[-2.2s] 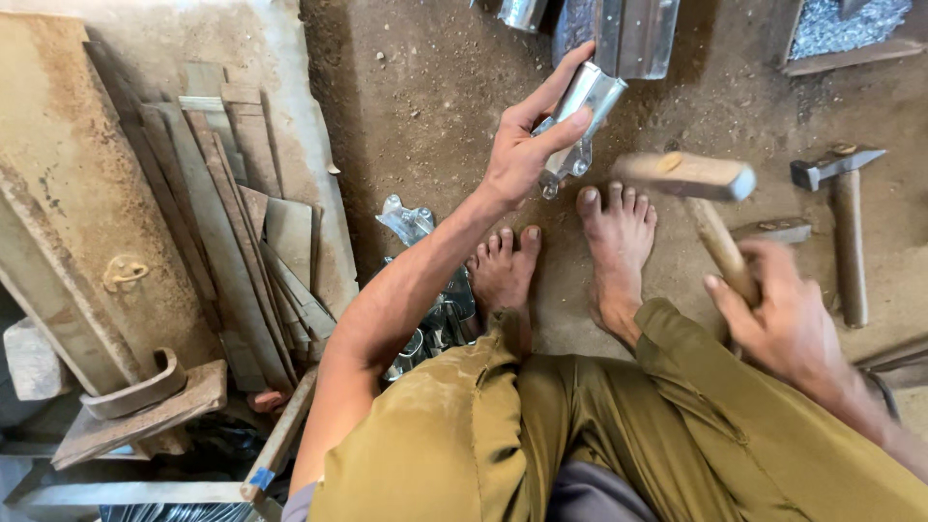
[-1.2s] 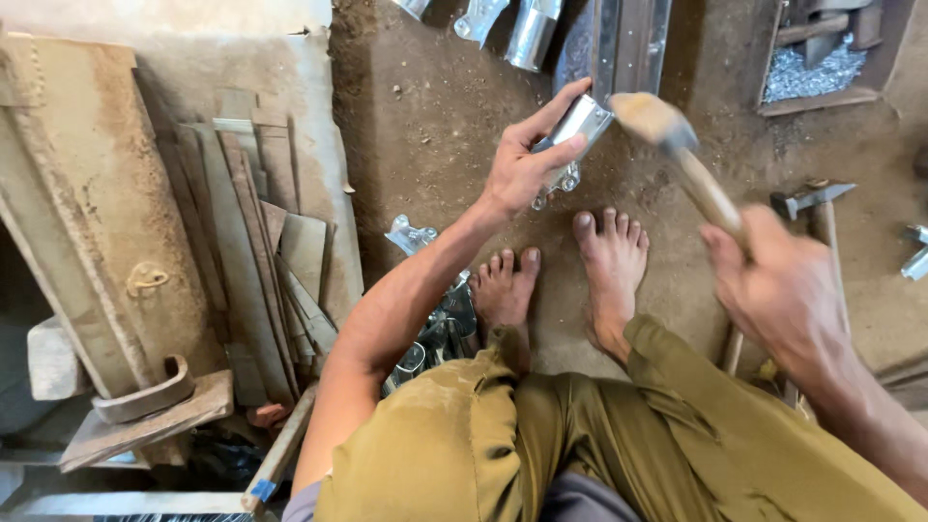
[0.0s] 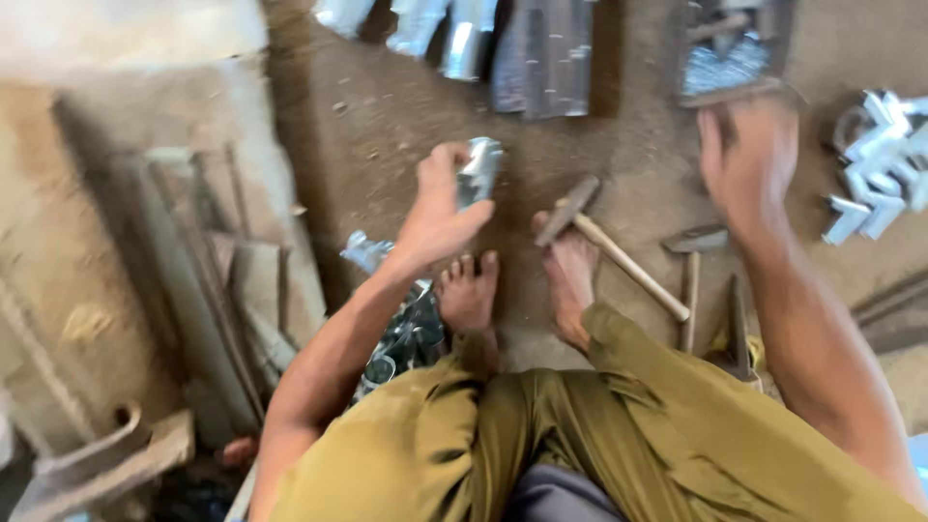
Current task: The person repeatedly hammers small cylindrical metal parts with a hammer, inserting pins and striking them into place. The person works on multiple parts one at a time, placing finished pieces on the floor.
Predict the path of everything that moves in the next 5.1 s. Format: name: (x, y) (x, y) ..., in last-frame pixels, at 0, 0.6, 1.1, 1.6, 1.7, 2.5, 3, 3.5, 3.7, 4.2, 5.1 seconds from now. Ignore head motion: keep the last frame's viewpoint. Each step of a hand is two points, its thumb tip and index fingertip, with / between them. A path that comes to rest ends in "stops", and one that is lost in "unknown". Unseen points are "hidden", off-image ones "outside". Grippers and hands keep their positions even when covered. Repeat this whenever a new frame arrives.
wooden-handled hammer: (602, 242) (602, 242) (602, 242) (602, 242) (602, 242) (589, 230) (635, 170) (636, 190) (643, 192) (609, 151) (682, 248)
shiny cylindrical metal part: (477, 171) (509, 173) (508, 184) (503, 189) (504, 187) (488, 119) (490, 139) (493, 135) stops
left hand: (493, 201)/(475, 148) (515, 189)/(511, 144) (516, 188)/(514, 157) (507, 188)/(512, 153) (506, 189)/(510, 150) (501, 126)/(498, 100) (506, 148)/(498, 122) (500, 140)/(498, 115) stops
right hand: (696, 139)/(705, 125) (693, 89)/(695, 86) (547, 116)/(559, 105) (510, 186)/(513, 161) (513, 165)/(517, 150) (615, 274)/(628, 255) (653, 238)/(663, 228) (637, 221)/(659, 221) (640, 228)/(656, 214) (636, 223)/(660, 217) (659, 246)/(671, 231)

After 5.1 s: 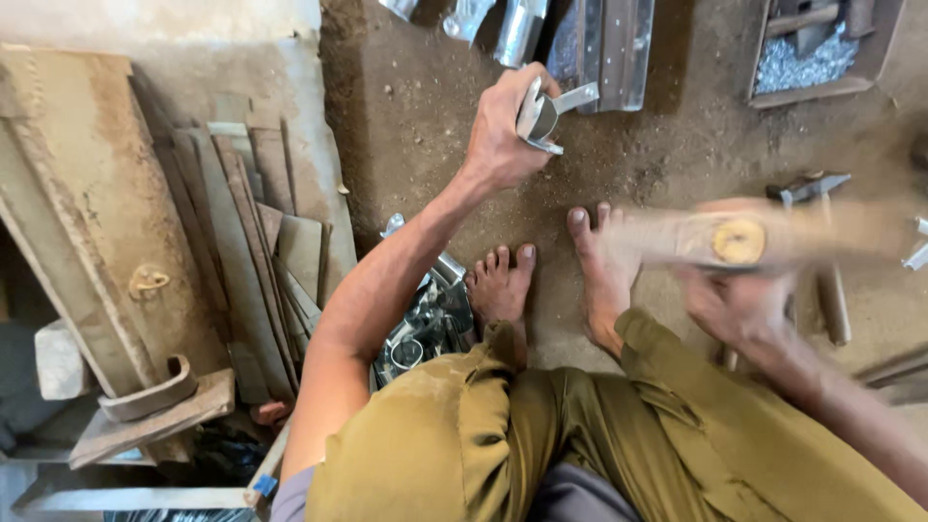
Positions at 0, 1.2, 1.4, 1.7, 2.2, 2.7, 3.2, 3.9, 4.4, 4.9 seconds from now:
wooden-handled hammer: (737, 254) (724, 113) (685, 65) (682, 62) (727, 128) (712, 61) (704, 147) (706, 171) (729, 139) (713, 105)
shiny cylindrical metal part: (541, 116) (577, 67) (577, 67) (578, 68) (577, 69) (577, 68) (563, 158) (558, 141) (584, 83) (578, 74)
left hand: (547, 125)/(547, 102) (595, 99)/(594, 27) (598, 102)/(596, 30) (600, 105)/(598, 27) (599, 102)/(594, 27) (599, 103)/(588, 18) (552, 114)/(584, 123) (562, 128)/(573, 111) (594, 119)/(594, 55) (614, 108)/(603, 37)
right hand: (710, 250)/(725, 235) (730, 216)/(753, 162) (718, 183)/(735, 117) (718, 167)/(732, 105) (720, 205)/(740, 153) (732, 168)/(748, 129) (708, 220)/(727, 181) (701, 235)/(722, 197) (731, 230)/(748, 193) (714, 178)/(730, 125)

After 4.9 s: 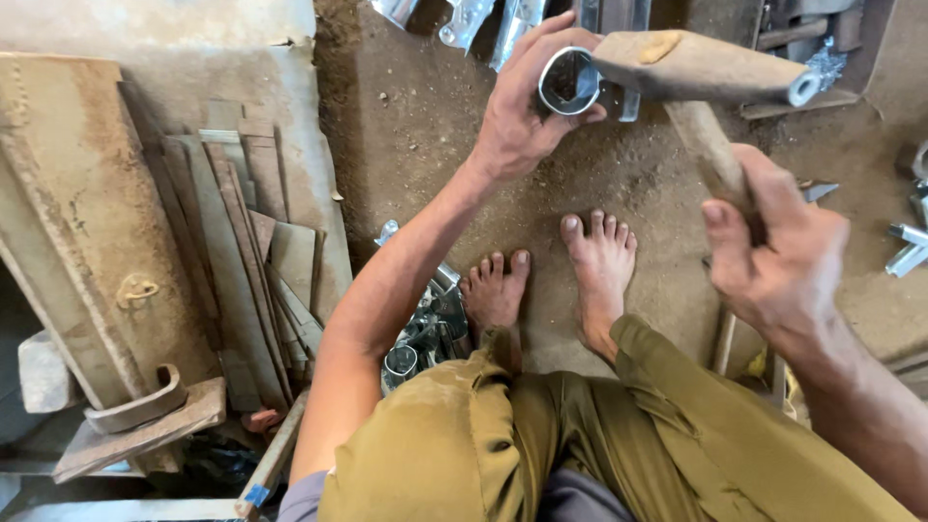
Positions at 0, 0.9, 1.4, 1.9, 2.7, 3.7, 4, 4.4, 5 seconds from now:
wooden-handled hammer: (703, 119) (655, 151) (716, 230) (639, 260) stops
shiny cylindrical metal part: (570, 83) (555, 168) (543, 154) hidden hidden hidden hidden hidden hidden
shiny cylindrical metal part: (518, 29) (518, 29) (518, 29) (535, 10) (472, 169) (544, 218) (570, 272) (569, 227) (565, 223)
left hand: (605, 116)/(594, 46) (552, 129)/(582, 129) (558, 143)/(552, 111) (549, 38)/outside (448, 116)/(477, 87) (564, 235)/(543, 156) (552, 208)/(570, 182) (556, 206)/(577, 162) (556, 211)/(575, 162)
right hand: (704, 187)/(719, 135) (674, 213)/(691, 177) (684, 256)/(712, 240) (778, 99)/(798, 89) (791, 71)/(794, 73) (576, 167)/(594, 140) (587, 254)/(586, 236) (587, 217)/(590, 206) (583, 212)/(586, 202)

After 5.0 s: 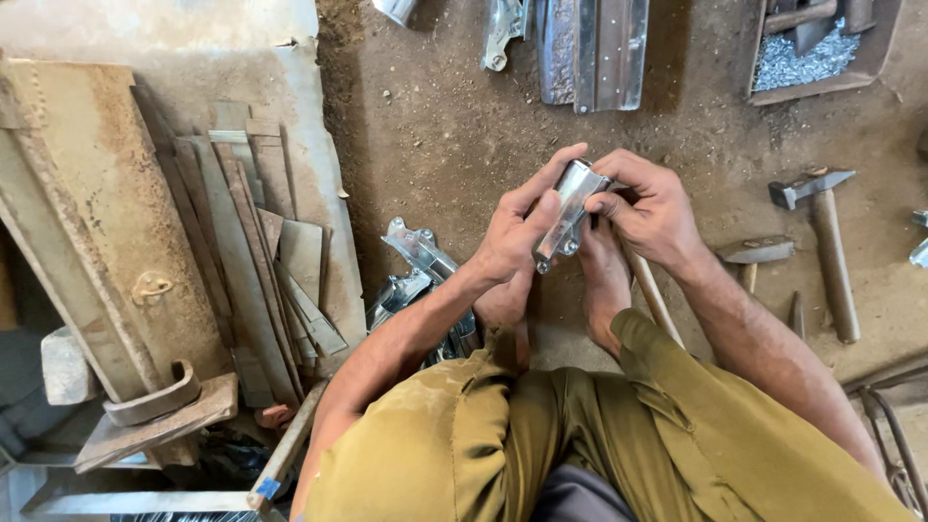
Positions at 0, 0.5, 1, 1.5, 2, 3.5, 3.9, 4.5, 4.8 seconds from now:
wooden-handled hammer: (639, 270) (639, 270) (682, 220) (682, 166) (679, 200) hidden (633, 235) stops
shiny cylindrical metal part: (567, 213) (563, 193) (565, 147) (562, 142) (559, 140) (516, 157) (539, 138) (545, 167) (541, 170)
left hand: (558, 200)/(576, 151) (571, 197)/(572, 136) (574, 151)/(567, 85) (572, 147)/(568, 82) (570, 146)/(567, 81) (554, 196)/(533, 98) (565, 161)/(536, 106) (565, 178)/(547, 137) (544, 161)/(547, 134)
right hand: (586, 202)/(589, 191) (615, 237)/(649, 204) (708, 296)/(736, 262) (710, 238)/(729, 230) (703, 240)/(733, 239) unknown

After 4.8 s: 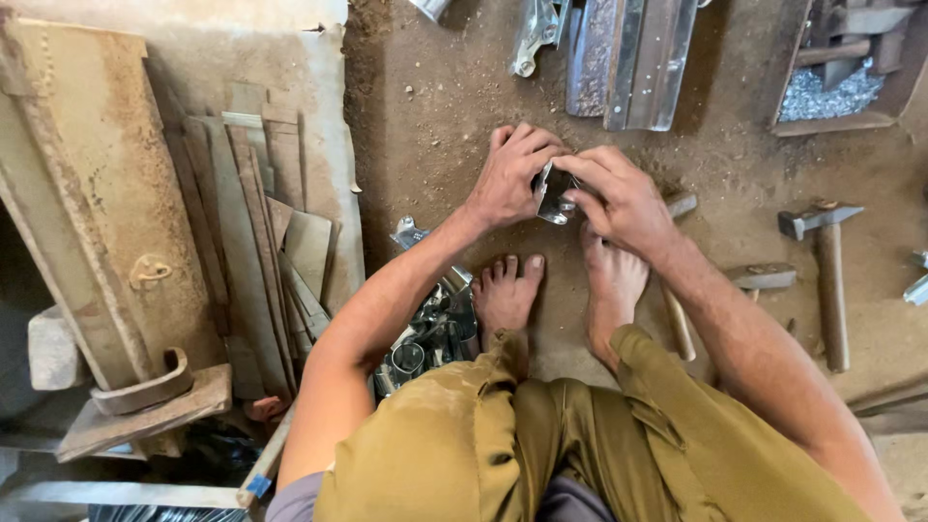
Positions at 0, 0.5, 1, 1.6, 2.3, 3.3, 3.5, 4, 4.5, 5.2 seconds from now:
wooden-handled hammer: (671, 297) (671, 297) (667, 257) (758, 204) (744, 235) (723, 252) (760, 260) (792, 221) (818, 160) (780, 112)
shiny cylindrical metal part: (554, 193) (559, 192) (571, 144) (571, 147) (570, 145) (551, 69) (550, 144) (591, 100) (616, 94) (618, 92)
left hand: (556, 183)/(563, 156) (560, 187)/(566, 161) (575, 160)/(583, 123) (579, 159)/(583, 128) (573, 142)/(579, 120) (558, 139)/(532, 56) (558, 169)/(560, 102) (598, 145)/(605, 58) (613, 122)/(632, 48) (625, 127)/(631, 47)
right hand: (570, 198)/(564, 163) (567, 156)/(565, 145) (653, 283)/(680, 273) (740, 278)/(749, 267) (712, 250)/(732, 243) (715, 286)/(730, 291) (741, 310)/(743, 306) (753, 273)/(768, 243) (772, 242)/(804, 195) (754, 181)/(765, 128)

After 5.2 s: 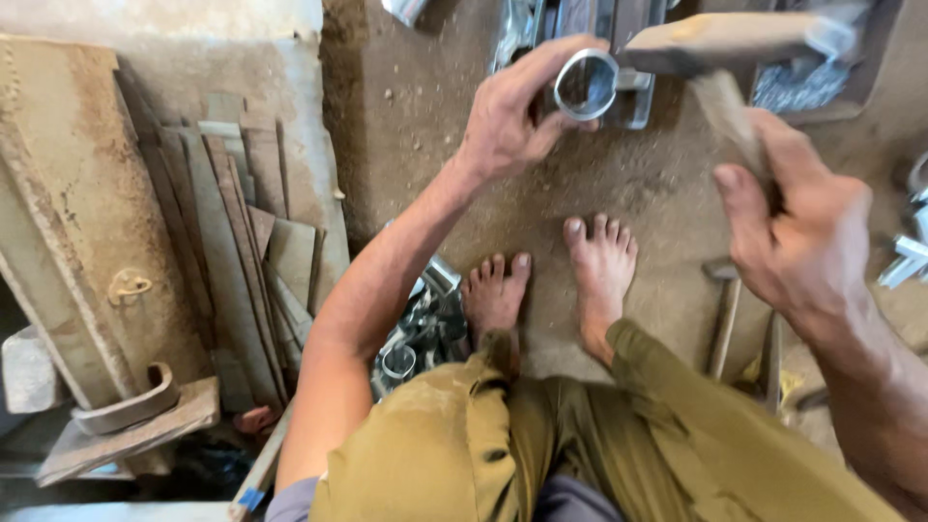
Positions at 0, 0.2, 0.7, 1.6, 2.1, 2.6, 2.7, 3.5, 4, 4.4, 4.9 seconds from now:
wooden-handled hammer: (728, 94) (696, 105) (726, 172) (732, 187) (654, 163) (677, 267) stops
shiny cylindrical metal part: (587, 84) (586, 83) (561, 160) (563, 167) (563, 168) outside outside hidden hidden hidden hidden
shiny cylindrical metal part: (516, 29) (516, 29) (516, 29) (516, 29) (516, 29) (525, 127) (527, 143) (535, 232) (542, 233) (548, 234) (567, 273)
left hand: (597, 118)/(598, 42) (596, 124)/(594, 46) (560, 161)/(570, 120) (556, 121)/(590, 132) (561, 121)/(591, 129) outside outside (547, 234)/(536, 166) (559, 233)/(548, 171) (568, 245)/(560, 183) (563, 246)/(572, 208)
right hand: (717, 164)/(725, 114) (710, 186)/(730, 133) (727, 233)/(747, 205) (700, 217)/(712, 181) (671, 228)/(687, 194) (781, 143)/(791, 140) (782, 97)/(818, 77) (782, 94)/(789, 101) (604, 145)/(610, 141) (589, 143)/(605, 128) (588, 249)/(590, 234)

